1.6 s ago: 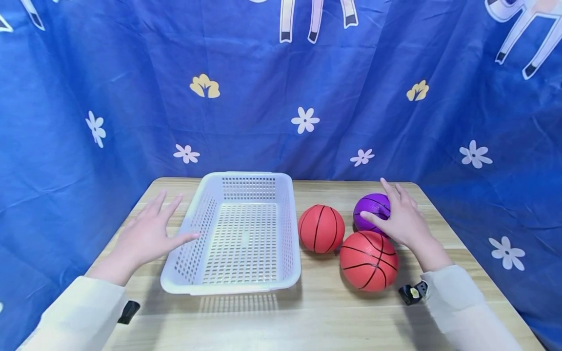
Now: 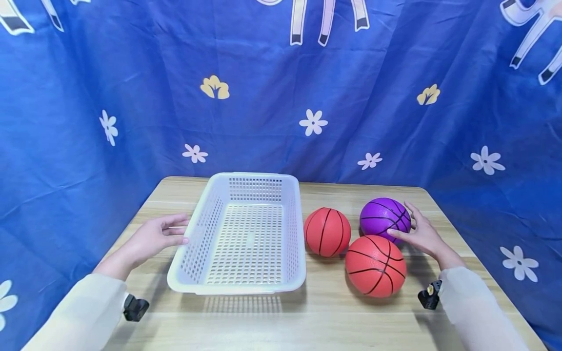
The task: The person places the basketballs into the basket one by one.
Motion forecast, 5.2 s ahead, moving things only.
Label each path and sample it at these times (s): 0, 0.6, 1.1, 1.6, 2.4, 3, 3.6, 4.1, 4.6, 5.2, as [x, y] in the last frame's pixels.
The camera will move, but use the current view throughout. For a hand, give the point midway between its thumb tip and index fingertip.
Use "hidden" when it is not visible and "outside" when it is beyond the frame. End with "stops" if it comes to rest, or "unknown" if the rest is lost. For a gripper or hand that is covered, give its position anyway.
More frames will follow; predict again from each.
purple basketball: [385, 218] [384, 219] [387, 217] [400, 194] [341, 166] [289, 176] [260, 184] [244, 194] [240, 199] [238, 201]
right hand: [385, 215] [379, 216] [381, 215] [397, 190] [336, 162] [281, 171] [251, 178] [233, 187] [226, 192] [224, 194]

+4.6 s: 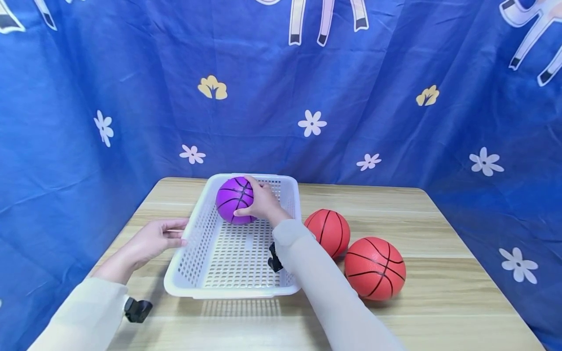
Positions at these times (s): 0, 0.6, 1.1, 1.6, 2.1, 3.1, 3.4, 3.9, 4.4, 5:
larger red basketball: [375, 268] [375, 268] [375, 268] [375, 268] [375, 268] [375, 268] [375, 268] [375, 268] [375, 268] [391, 264]
right hand: [224, 194] [222, 196] [224, 185] [229, 172] [249, 176] [300, 198] [317, 203] [345, 220] [363, 242] [369, 258]

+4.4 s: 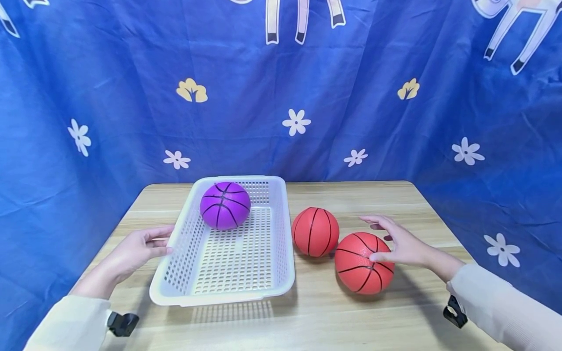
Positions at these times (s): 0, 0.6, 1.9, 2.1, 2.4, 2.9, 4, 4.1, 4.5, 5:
larger red basketball: [364, 263] [365, 261] [368, 201] [360, 191] [345, 183] [307, 178] [222, 228] [218, 234] [206, 252] [210, 262]
right hand: [351, 238] [357, 254] [361, 192] [353, 184] [337, 176] [297, 170] [210, 219] [206, 224] [192, 242] [193, 254]

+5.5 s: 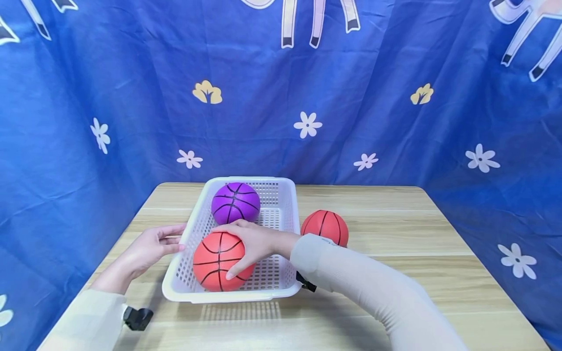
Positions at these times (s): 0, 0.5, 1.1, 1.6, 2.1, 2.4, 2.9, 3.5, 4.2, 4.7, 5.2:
smaller red basketball: [325, 228] [325, 228] [325, 228] [325, 228] [325, 228] [325, 228] [325, 228] [325, 236] [332, 224] [331, 198] [304, 194]
right hand: [204, 254] [209, 244] [231, 209] [266, 193] [296, 194] [308, 203] [315, 224] [317, 231] [324, 219] [324, 193] [295, 188]

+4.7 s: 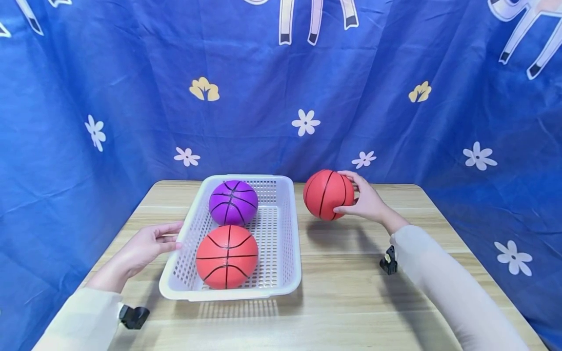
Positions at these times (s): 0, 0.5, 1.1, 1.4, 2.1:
smaller red basketball: [328, 195] [301, 191] [275, 201] [269, 208] [264, 213]
right hand: [322, 191] [293, 186] [265, 196] [257, 203] [254, 210]

